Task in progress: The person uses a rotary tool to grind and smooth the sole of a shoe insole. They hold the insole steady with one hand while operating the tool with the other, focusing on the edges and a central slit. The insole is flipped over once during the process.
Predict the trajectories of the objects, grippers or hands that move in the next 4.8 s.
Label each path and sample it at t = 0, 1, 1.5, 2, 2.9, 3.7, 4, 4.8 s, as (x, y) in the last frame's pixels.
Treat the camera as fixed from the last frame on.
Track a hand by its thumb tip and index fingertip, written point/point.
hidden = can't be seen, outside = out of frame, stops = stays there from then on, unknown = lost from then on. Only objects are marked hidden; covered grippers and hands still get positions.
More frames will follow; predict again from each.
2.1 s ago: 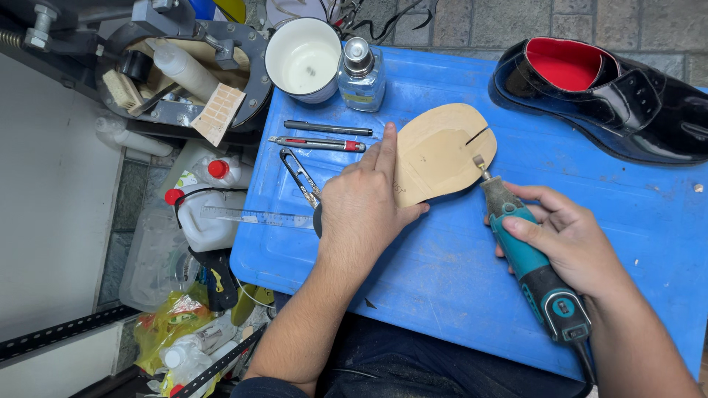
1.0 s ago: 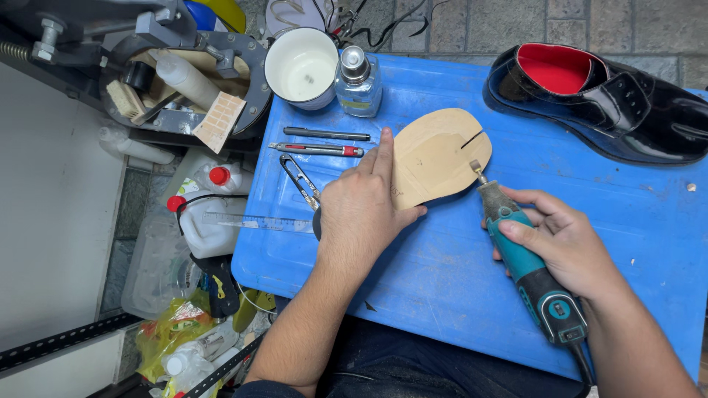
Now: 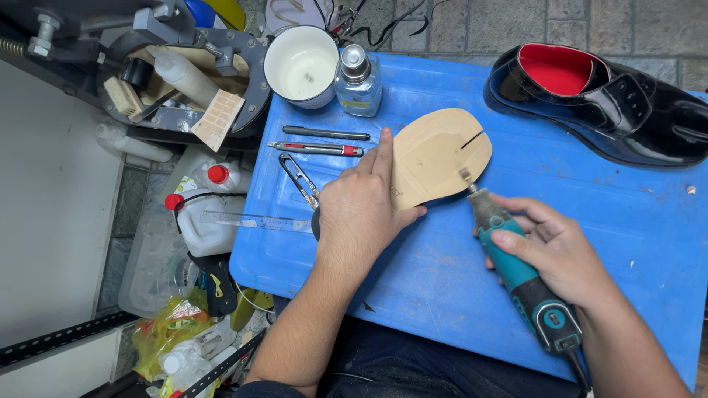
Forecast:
teal rotary tool: (518, 265) (510, 262) (493, 271) (505, 264) (494, 274) stops
right hand: (495, 237)/(489, 202) (487, 236)/(482, 201) (473, 250)/(465, 212) (480, 244)/(476, 204) (473, 253)/(465, 214) stops

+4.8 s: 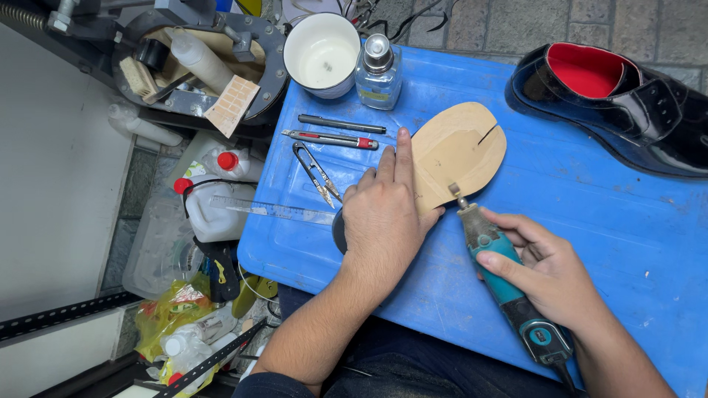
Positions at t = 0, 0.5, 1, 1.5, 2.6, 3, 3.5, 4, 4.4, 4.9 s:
teal rotary tool: (507, 277) (573, 257) (569, 262) (557, 266) (549, 274) (549, 268) (554, 264) (554, 266) (557, 263) (552, 270)
left hand: (439, 217)/(397, 129) (412, 223)/(396, 125) (445, 225)/(432, 105) (446, 227)/(431, 107) stops
right hand: (483, 259)/(477, 215) (570, 227)/(567, 186) (550, 224)/(547, 191) (538, 222)/(532, 197) (526, 233)/(526, 203) (526, 229)/(525, 198) (528, 227)/(527, 194) (528, 231)/(526, 197) (529, 228)/(529, 194) (525, 236)/(523, 201)

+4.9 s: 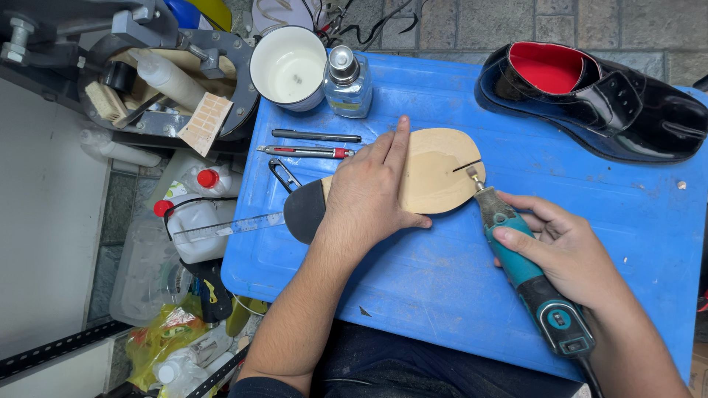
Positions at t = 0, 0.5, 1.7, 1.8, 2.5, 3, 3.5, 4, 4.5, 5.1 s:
right hand: (499, 233)/(496, 199) (499, 231)/(499, 195) (493, 237)/(493, 199) (489, 240)/(486, 201) (485, 241)/(483, 201) (490, 240)/(494, 201) (494, 239)/(498, 198) (490, 243)/(487, 204) (496, 239)/(501, 202) (490, 244)/(492, 204)

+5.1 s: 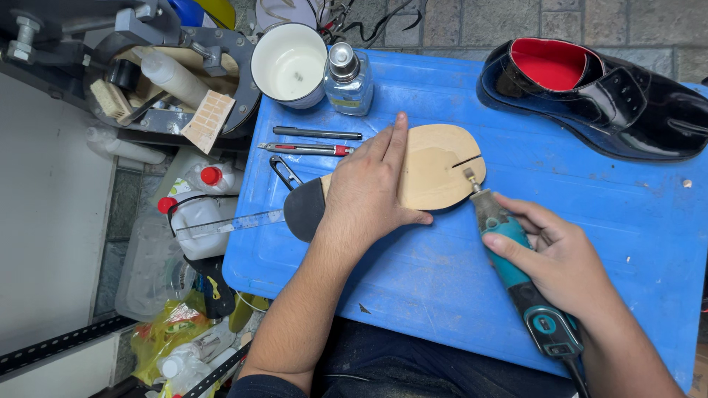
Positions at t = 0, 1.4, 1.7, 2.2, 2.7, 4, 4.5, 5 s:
teal rotary tool: (521, 269) (518, 267) (518, 267) (537, 258) (581, 241) (556, 245) (498, 252) (494, 243)
black split-toe shoe with tan sole: (388, 181) (388, 184) (388, 185) (392, 187) (433, 200) (436, 160) (413, 143) (397, 146)
left hand: (425, 228)/(397, 112) (425, 229)/(398, 115) (426, 229)/(398, 115) (425, 236)/(409, 118) (445, 222)/(511, 184) (441, 169)/(435, 122) (381, 138)/(402, 125) (358, 131)/(398, 127)
right hand: (490, 242)/(493, 202) (488, 240)/(486, 198) (487, 239)/(485, 199) (520, 233)/(519, 187) (575, 222)/(554, 182) (548, 224)/(540, 188) (472, 243)/(462, 200) (469, 232)/(459, 188)

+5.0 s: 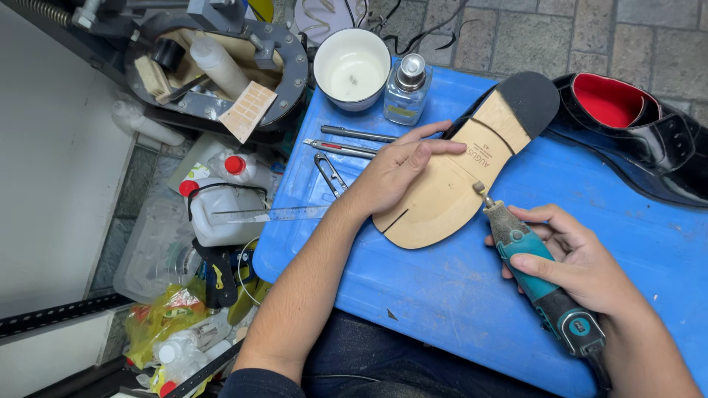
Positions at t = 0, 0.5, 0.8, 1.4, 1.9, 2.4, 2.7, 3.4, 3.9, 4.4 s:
teal rotary tool: (538, 273) (528, 293) (534, 278) (527, 290) (534, 281) (527, 285) (534, 284) (528, 288) (514, 297) (507, 303)
right hand: (515, 259)/(507, 213) (499, 280)/(490, 236) (506, 265)/(499, 219) (505, 276)/(497, 234) (506, 265)/(503, 218) (502, 269)/(497, 223) (502, 264)/(501, 215) (498, 275)/(497, 227) (484, 285)/(483, 238) (477, 294)/(473, 250)

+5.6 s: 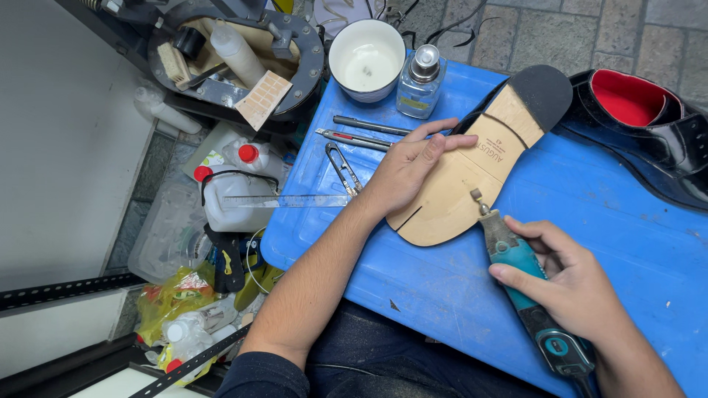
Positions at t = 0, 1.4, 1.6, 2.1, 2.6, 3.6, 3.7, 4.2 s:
teal rotary tool: (528, 290) (580, 247) (578, 243) (566, 257) (560, 261) (561, 248) (559, 257) (564, 245)
black split-toe shoe with tan sole: (479, 158) (496, 145) stops
left hand: (442, 139)/(471, 141) (468, 152)/(483, 145) stops
right hand: (495, 272)/(499, 228) (550, 269)/(551, 213) (553, 264)/(553, 213) (543, 278)/(537, 222) (538, 285)/(532, 230) (538, 267)/(545, 219) (534, 280)/(532, 227) (540, 266)/(545, 215)

